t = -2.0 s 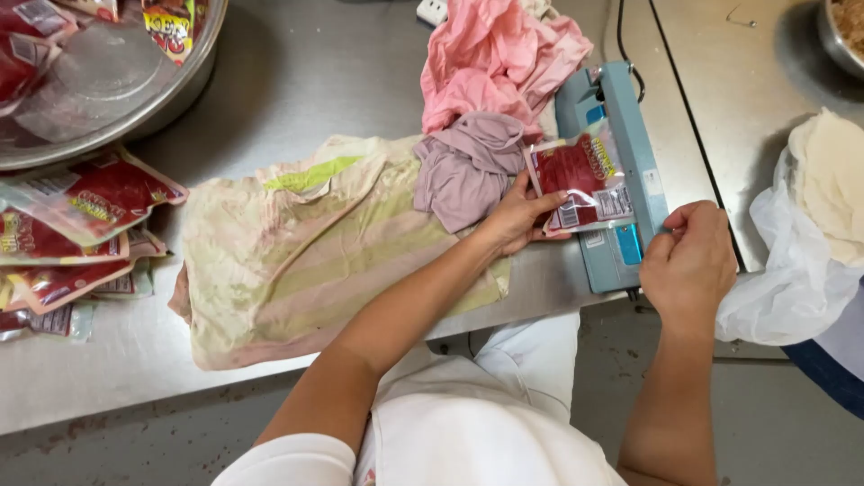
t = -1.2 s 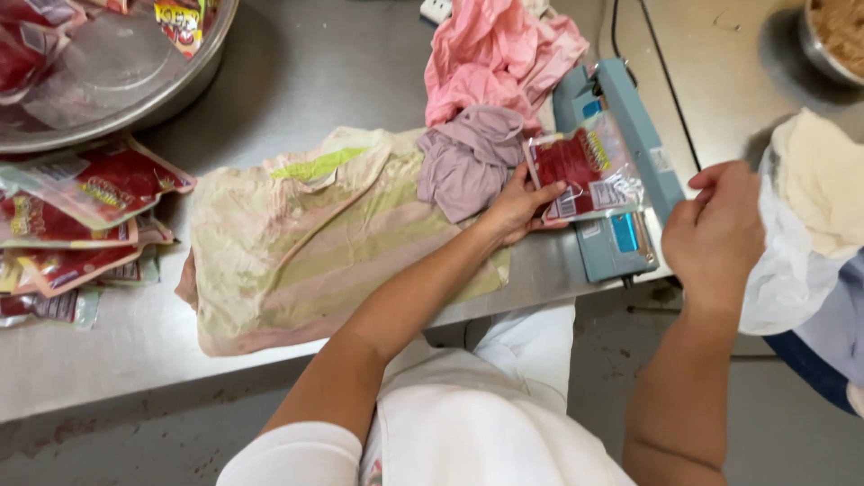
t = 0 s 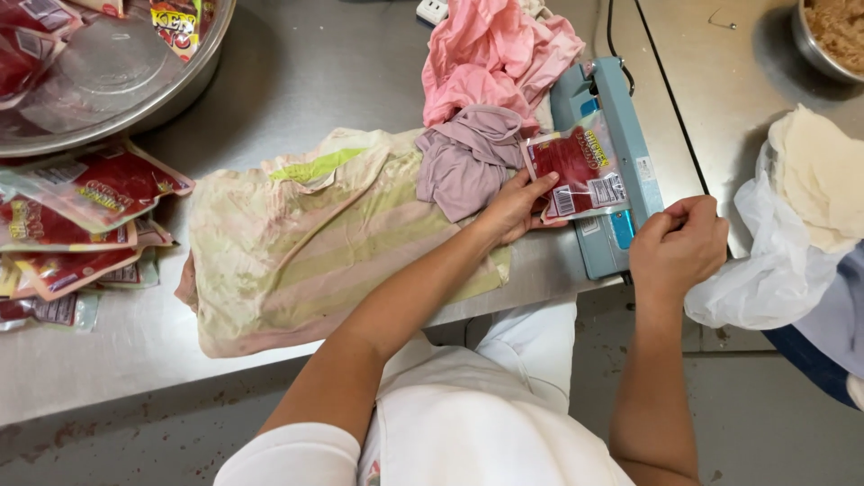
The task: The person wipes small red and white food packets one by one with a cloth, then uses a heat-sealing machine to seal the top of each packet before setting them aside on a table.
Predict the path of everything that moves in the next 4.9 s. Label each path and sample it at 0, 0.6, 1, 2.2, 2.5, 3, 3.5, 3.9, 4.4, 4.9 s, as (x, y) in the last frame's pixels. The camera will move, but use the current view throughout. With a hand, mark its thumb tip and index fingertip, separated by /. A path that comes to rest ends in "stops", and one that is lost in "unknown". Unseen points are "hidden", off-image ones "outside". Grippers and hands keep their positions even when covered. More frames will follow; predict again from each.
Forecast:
red and white food packet: (575, 173) (401, 157) (432, 249) (428, 244) (410, 234) (433, 243) (422, 242) (432, 235) stops
lilac wiping cloth: (468, 159) (509, 158) (560, 129) (478, 211) (430, 220) (498, 260) (526, 231) (553, 249) (556, 253) (561, 273)
blue heat sealer lever with black knob: (632, 151) (650, 164) stops
left hand: (557, 177)/(555, 169) (366, 155)/(365, 140) (397, 236)/(375, 224) (373, 249)/(373, 254) (375, 249)/(373, 253) (376, 250)/(374, 255) (445, 282)/(447, 261) (456, 280)/(456, 276) (463, 286)/(455, 281) (463, 292)/(453, 274)
right hand: (677, 227)/(674, 220) (513, 165)/(512, 146) (596, 125)/(601, 122) (474, 205)/(484, 182) (402, 251)/(398, 222) (458, 293)/(458, 262) (495, 254)/(486, 242) (504, 267)/(502, 225) (512, 262)/(509, 243) (515, 283)/(514, 263)

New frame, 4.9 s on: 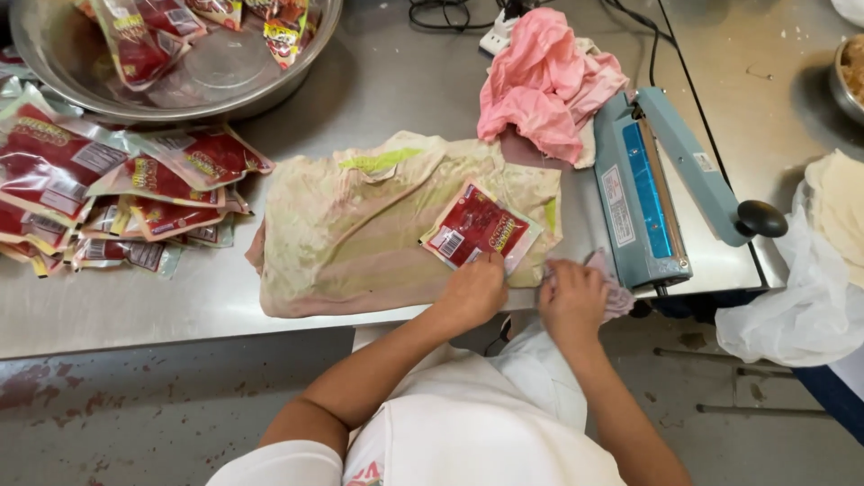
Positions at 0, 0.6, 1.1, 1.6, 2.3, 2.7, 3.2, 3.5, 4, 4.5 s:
red and white food packet: (479, 231) (482, 227) (479, 231) (480, 229) (479, 229) (478, 219) (243, 155) (228, 154) stops
red and white food packet: hidden hidden hidden hidden hidden hidden hidden hidden outside (328, 50)
lilac wiping cloth: (594, 283) (560, 273) (563, 271) (550, 275) (555, 277) (549, 285) (541, 280) (539, 261) (561, 207) (557, 130)
left hand: (501, 285)/(493, 269) (496, 264)/(491, 271) (505, 285)/(495, 273) (494, 277)/(490, 275) (493, 270)/(487, 272) (493, 253)/(486, 256) (220, 138)/(200, 134) (234, 20)/(245, 20) (273, 6)/(274, 3) outside
right hand: (550, 285)/(550, 265) (519, 294)/(506, 275) (538, 280)/(531, 262) (520, 297)/(512, 270) (522, 283)/(509, 264) (560, 244)/(552, 235) (558, 248)/(552, 235) (556, 250)/(546, 235) (554, 255)/(542, 238) (579, 188)/(577, 175)

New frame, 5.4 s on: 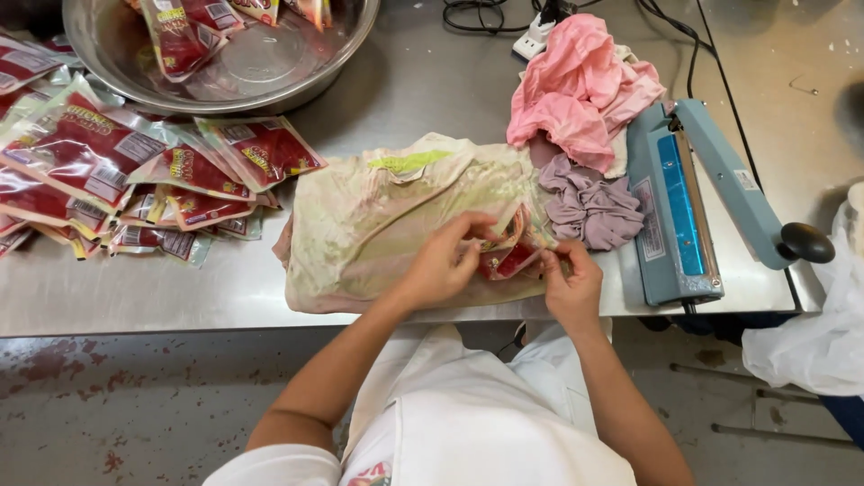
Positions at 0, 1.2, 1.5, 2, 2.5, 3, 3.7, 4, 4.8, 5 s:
left hand: (484, 249)/(500, 221) (491, 231)/(486, 229) stops
right hand: (546, 251)/(545, 252) (564, 250)/(567, 254) (563, 251)/(562, 249) (517, 224)/(522, 222) (554, 231)/(559, 233) (549, 221)/(554, 224) (543, 203)/(548, 205) (539, 216)/(543, 218) (546, 213)/(550, 214) (550, 200)/(555, 203)

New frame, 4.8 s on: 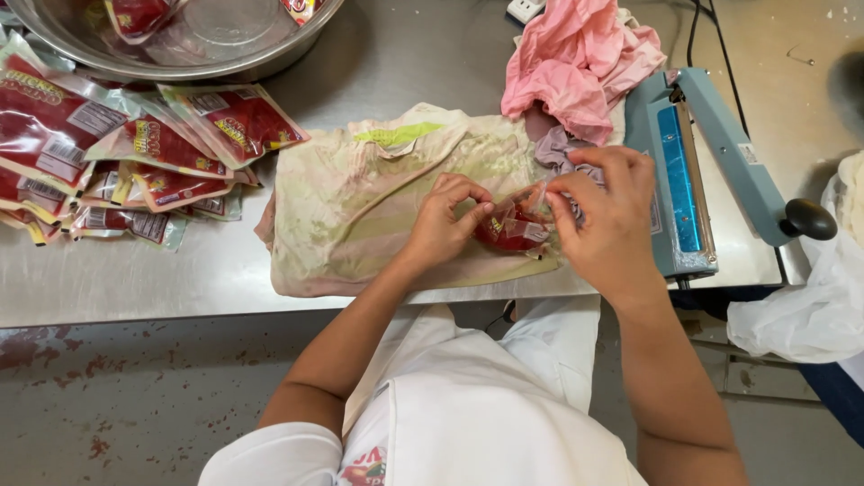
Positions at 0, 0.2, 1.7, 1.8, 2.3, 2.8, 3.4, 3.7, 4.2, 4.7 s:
left hand: (491, 207)/(490, 205) (490, 207)/(489, 205) (487, 202)/(484, 201) (478, 194)/(477, 196) (490, 205)/(490, 203) (480, 207)/(479, 205) (478, 205)/(477, 205) (476, 202)/(475, 202) (495, 218)/(495, 217) (473, 202)/(475, 202)
right hand: (550, 191)/(555, 192) (555, 177)/(560, 181) (558, 227)/(560, 225) (567, 219)/(566, 226) (537, 224)/(539, 223) (529, 219)/(544, 223) (532, 216)/(553, 217) (557, 212)/(568, 224) (521, 228)/(543, 220) (562, 208)/(564, 210)

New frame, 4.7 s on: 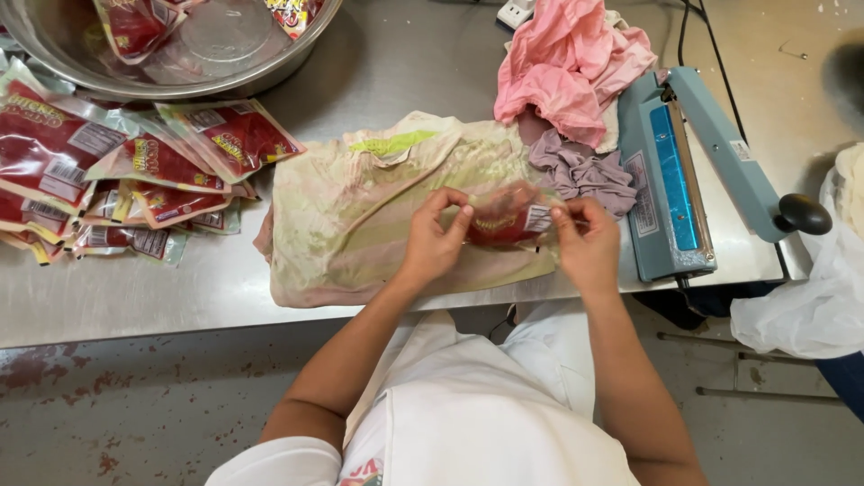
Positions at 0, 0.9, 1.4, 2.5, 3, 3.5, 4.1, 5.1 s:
lilac wiping cloth: (583, 173) (583, 173) (583, 173) (581, 161) (652, 179) (457, 222) (490, 244) (600, 162)
left hand: (468, 208)/(469, 207) (461, 198)/(463, 198) (445, 192)/(452, 193) (457, 193)/(462, 198) (457, 195)/(453, 194) (467, 219)/(459, 204) (445, 213)/(449, 219) (476, 209)/(474, 211)
right hand: (557, 210)/(560, 212) (559, 213)/(559, 209) (556, 207)/(556, 214) (564, 192)/(554, 161) (634, 183)/(664, 142) (449, 267)/(433, 174) (469, 241)/(471, 204) (623, 153)/(652, 87)

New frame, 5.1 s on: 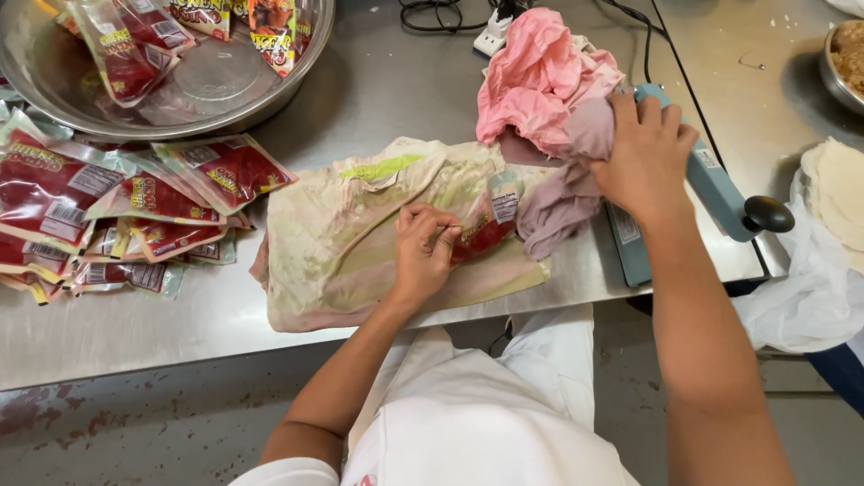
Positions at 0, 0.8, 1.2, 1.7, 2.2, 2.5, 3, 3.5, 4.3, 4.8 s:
red and white food packet: (489, 219) (482, 237) (477, 248) (499, 236) (642, 241) (624, 181) (624, 179) (624, 177) (625, 178) (614, 177)
lilac wiping cloth: (570, 175) (550, 170) stops
blue heat sealer lever with black knob: (701, 165) (701, 165) (701, 165) (701, 165) (701, 165) (701, 165) (701, 165) (701, 165) (701, 165) (672, 161)
left hand: (459, 226)/(458, 228) (435, 215)/(436, 217) (437, 230)/(440, 231) (443, 225)/(461, 209) (605, 244)/(600, 228) (606, 177)/(577, 166) (635, 162)/(573, 170) (640, 160)/(572, 167) (629, 167)/(573, 165) (600, 159)/(591, 168)
right hand: (594, 165)/(613, 104) (522, 216)/(520, 225) (495, 232)/(499, 198) (539, 233)/(543, 238) (695, 221)/(703, 223) (664, 162)/(665, 162) (661, 151)/(650, 156) (656, 132)/(651, 143) (745, 164)/(769, 129) (699, 228)/(704, 209)

